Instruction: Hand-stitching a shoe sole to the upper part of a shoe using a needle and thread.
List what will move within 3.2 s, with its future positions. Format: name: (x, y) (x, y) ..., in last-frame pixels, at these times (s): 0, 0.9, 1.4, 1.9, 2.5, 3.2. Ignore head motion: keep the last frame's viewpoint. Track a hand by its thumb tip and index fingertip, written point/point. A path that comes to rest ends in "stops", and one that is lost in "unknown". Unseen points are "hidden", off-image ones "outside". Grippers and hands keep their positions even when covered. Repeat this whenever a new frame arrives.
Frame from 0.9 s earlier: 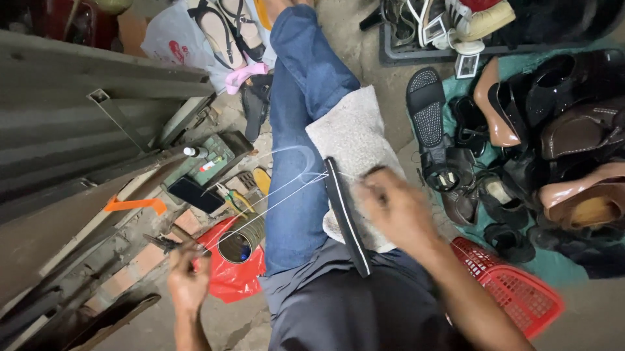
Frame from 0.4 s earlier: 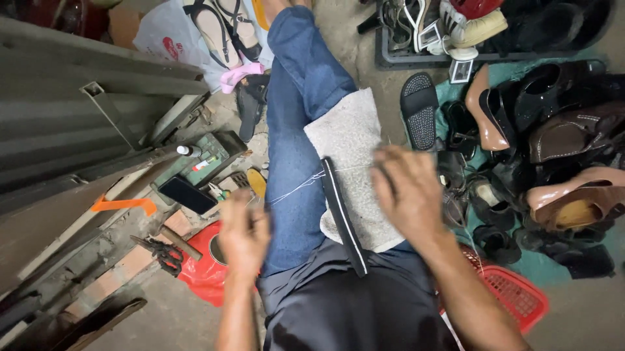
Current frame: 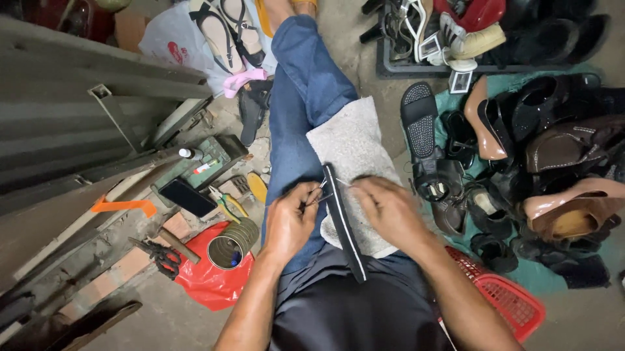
black shoe sole with white stitching: (344, 222) (348, 233) (316, 269) (331, 295) (349, 311) (415, 252)
stitching awl needle: (307, 202) (309, 197) (271, 244) (280, 265) (292, 278) (278, 242)
white thread: (327, 190) (289, 201) (278, 197) (276, 213) (267, 245) (343, 230)
left hand: (317, 200)/(322, 193) (328, 200)/(333, 202) (277, 243)/(281, 232) (291, 260)/(294, 250) (304, 278)/(304, 266) (301, 236)/(302, 218)
right hand: (357, 192)/(349, 187) (373, 215)/(369, 236) (322, 337)/(316, 267) outside/(331, 292) outside/(355, 310) (439, 274)/(452, 247)

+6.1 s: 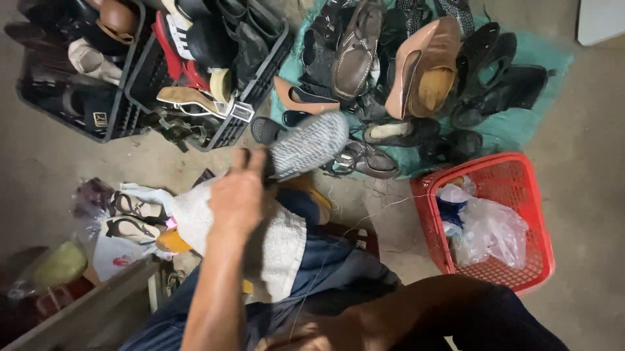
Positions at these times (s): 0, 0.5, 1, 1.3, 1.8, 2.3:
black shoe sole with white stitching: hidden hidden outside (209, 311) (216, 286) (212, 265)
stitching awl needle: hidden hidden (211, 242) (137, 316) (155, 314) hidden
white thread: hidden hidden hidden (192, 272) (205, 296) outside
black studded sandal sole: (305, 146) (365, 165) (357, 196) (351, 221) (337, 284) hidden
left hand: (272, 194)/(261, 151) (341, 210)/(327, 172) (227, 251)/(220, 225) (125, 312)/(124, 295) (144, 316)/(150, 289) (182, 284)/(181, 268)

